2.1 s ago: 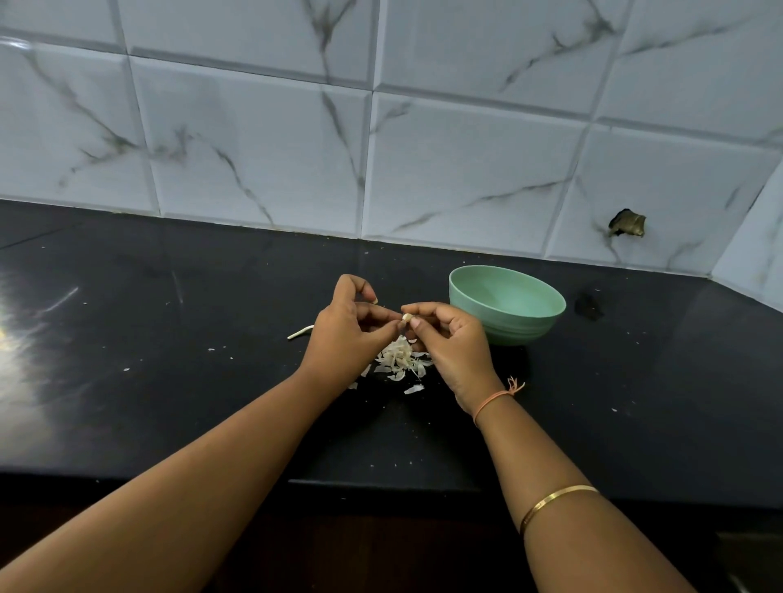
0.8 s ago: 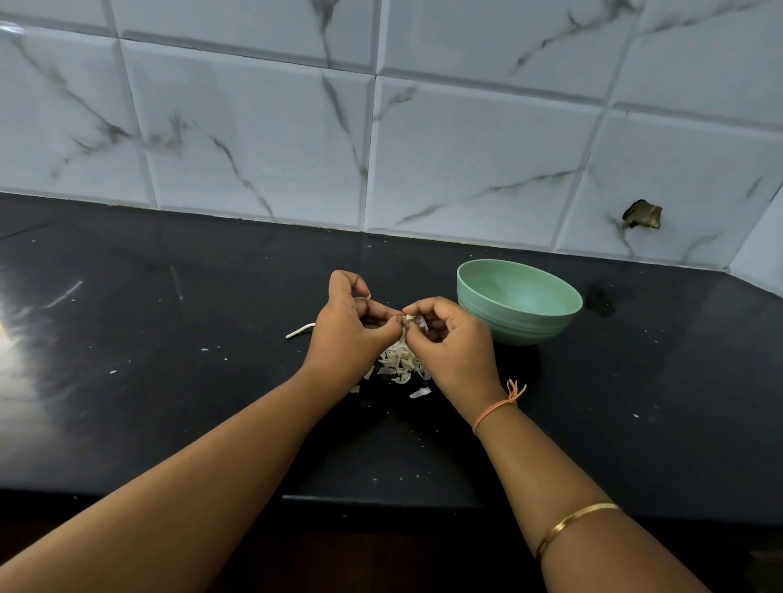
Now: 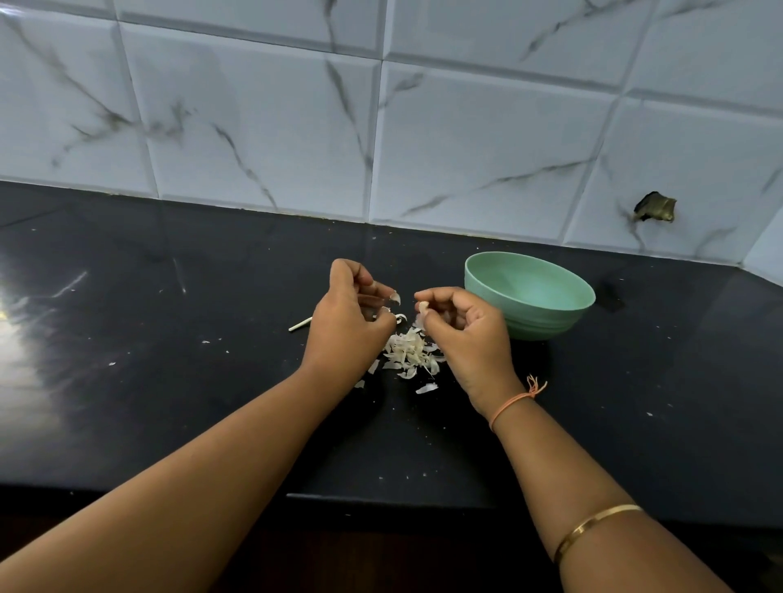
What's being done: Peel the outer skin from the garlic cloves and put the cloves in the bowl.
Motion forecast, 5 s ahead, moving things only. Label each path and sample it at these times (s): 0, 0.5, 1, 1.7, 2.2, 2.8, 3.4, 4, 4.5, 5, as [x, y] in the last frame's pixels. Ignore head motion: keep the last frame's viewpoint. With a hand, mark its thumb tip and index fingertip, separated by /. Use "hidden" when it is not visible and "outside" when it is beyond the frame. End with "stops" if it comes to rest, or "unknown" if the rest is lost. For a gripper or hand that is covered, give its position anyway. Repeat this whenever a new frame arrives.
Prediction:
left hand: [388, 307]/[372, 286] [413, 307]/[385, 287] [409, 309]/[379, 289] [405, 303]/[377, 285] [416, 309]/[386, 287] [408, 315]/[385, 291] [399, 306]/[373, 288] [412, 306]/[386, 280] [420, 312]/[392, 280] [418, 310]/[393, 285]

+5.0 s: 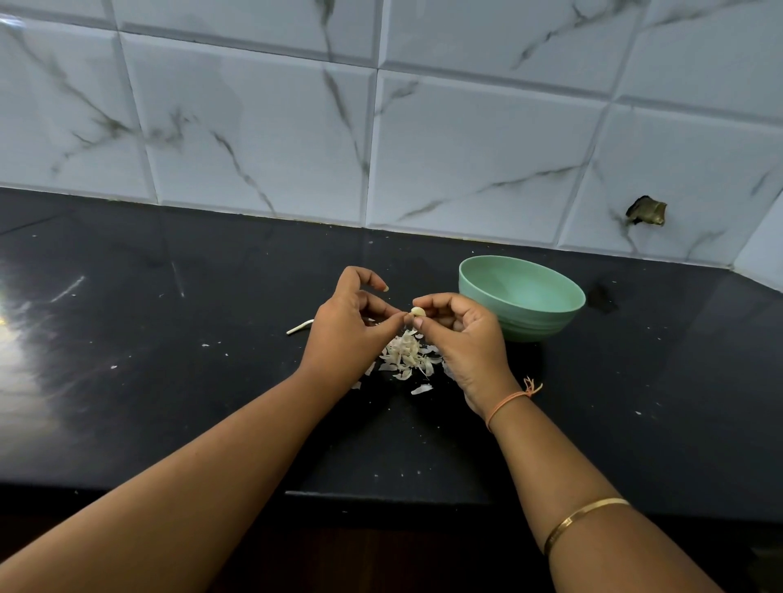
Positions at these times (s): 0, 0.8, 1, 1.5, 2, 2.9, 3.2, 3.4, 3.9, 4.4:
left hand: [413, 313]/[388, 288] [412, 312]/[387, 282] [411, 315]/[384, 285] [393, 313]/[373, 286] [403, 312]/[379, 280] [407, 312]/[380, 276] [414, 308]/[396, 277] [410, 311]/[392, 279] [405, 316]/[381, 280] [399, 318]/[371, 291]

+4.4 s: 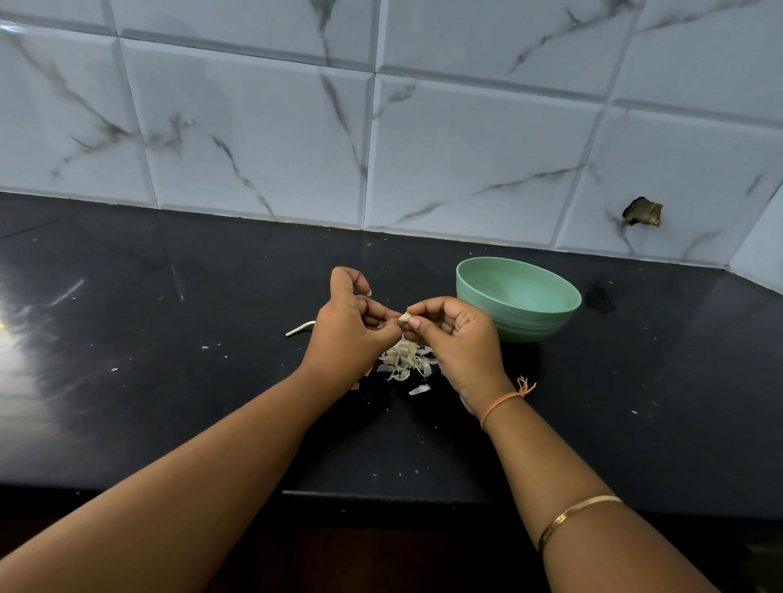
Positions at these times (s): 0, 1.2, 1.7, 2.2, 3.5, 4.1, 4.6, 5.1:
small garlic clove: [405, 318] [413, 318] [416, 312] [407, 312] [409, 311] [412, 314] [410, 313] [436, 304]
left hand: [397, 319]/[369, 293] [396, 320]/[369, 303] [400, 308]/[370, 292] [407, 313]/[376, 291] [401, 311]/[371, 292] [406, 311]/[374, 292] [402, 312]/[372, 292] [371, 291]/[341, 282]
right hand: [409, 320]/[405, 315] [409, 318]/[414, 296] [419, 319]/[414, 304] [407, 319]/[407, 311] [409, 318]/[409, 306] [406, 318]/[408, 306] [408, 321]/[407, 309] [431, 306]/[437, 299]

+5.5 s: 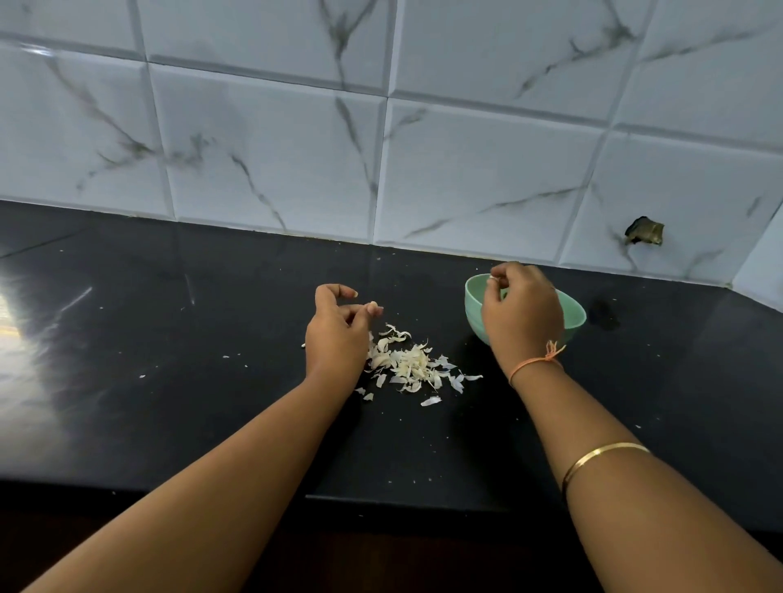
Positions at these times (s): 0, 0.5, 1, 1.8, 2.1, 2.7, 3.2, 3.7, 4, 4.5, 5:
small garlic clove: hidden hidden hidden [445, 302] [438, 309] [423, 325] [416, 329] [435, 313] [423, 321] [416, 327] [423, 321]
left hand: [369, 297]/[352, 291] [358, 313]/[350, 298] [356, 311]/[351, 295] [361, 311]/[358, 296] [361, 309]/[358, 295] [412, 323]/[395, 298] [413, 328]/[388, 302] [395, 319]/[374, 300] [410, 322]/[386, 297] [412, 323]/[387, 299] [397, 323]/[374, 303]
right hand: [500, 276]/[495, 271] [459, 286]/[452, 284] [376, 333]/[383, 343] [448, 301]/[445, 301] [448, 320]/[437, 322] [431, 325]/[423, 318] [416, 335]/[412, 329] [435, 316]/[432, 308] [427, 322]/[418, 319] [421, 329]/[413, 325] [426, 323]/[420, 314]

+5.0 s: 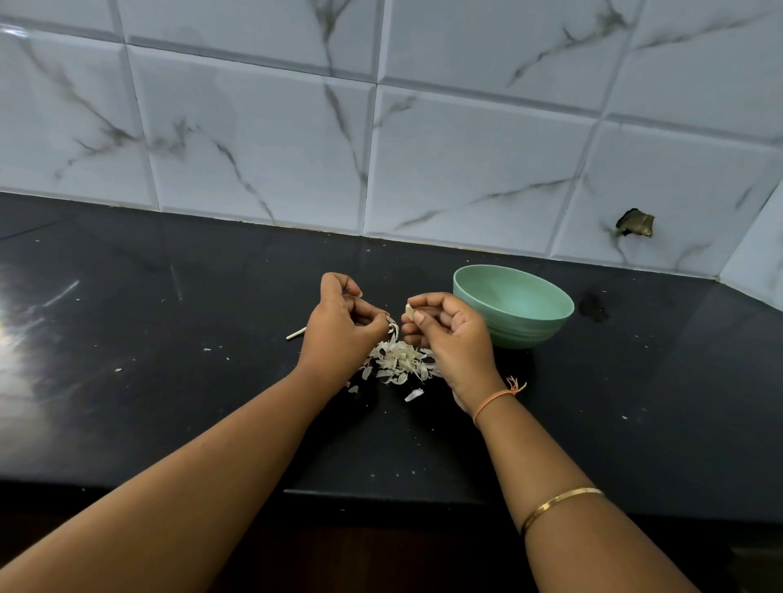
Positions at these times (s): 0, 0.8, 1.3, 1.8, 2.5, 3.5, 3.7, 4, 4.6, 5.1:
small garlic clove: [410, 312] [402, 318] [401, 322] [407, 311] [402, 316] [401, 320] [414, 307] [429, 302] [401, 314] [403, 317]
left hand: [383, 314]/[360, 294] [399, 312]/[375, 292] [395, 316]/[371, 297] [385, 312]/[362, 294] [395, 313]/[369, 291] [391, 318]/[367, 297] [384, 317]/[362, 296] [374, 314]/[354, 295] [398, 312]/[373, 295] [400, 315]/[376, 297]
right hand: [413, 314]/[407, 305] [407, 321]/[404, 315] [406, 324]/[399, 319] [413, 314]/[410, 311] [404, 321]/[401, 311] [404, 320]/[397, 314] [417, 308]/[411, 304] [433, 304]/[425, 298] [401, 323]/[402, 317] [408, 325]/[400, 320]

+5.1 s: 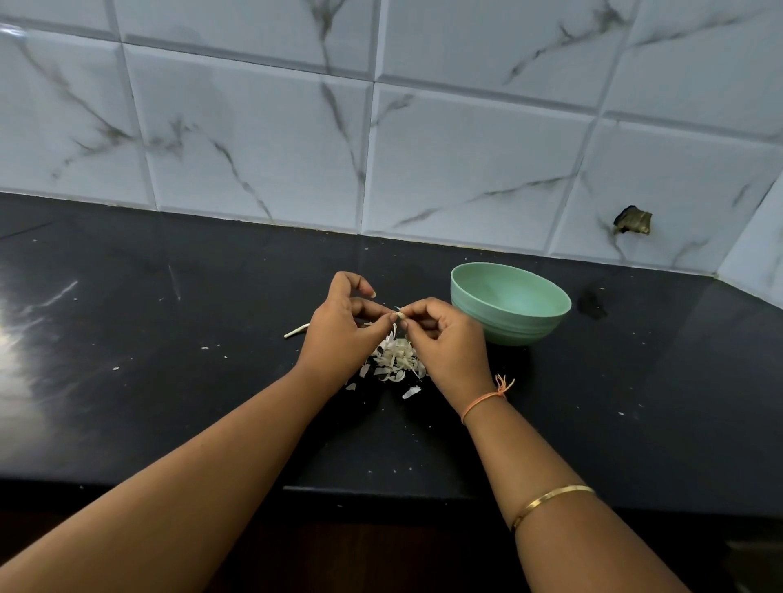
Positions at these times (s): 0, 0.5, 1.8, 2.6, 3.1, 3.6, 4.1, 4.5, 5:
right hand: [405, 323]/[398, 317] [409, 324]/[396, 316] [413, 310]/[410, 297] [404, 316]/[401, 307] [400, 319]/[402, 309] [399, 321]/[402, 314] [394, 324]/[395, 311] [411, 310]/[410, 311] [399, 319]/[404, 306]

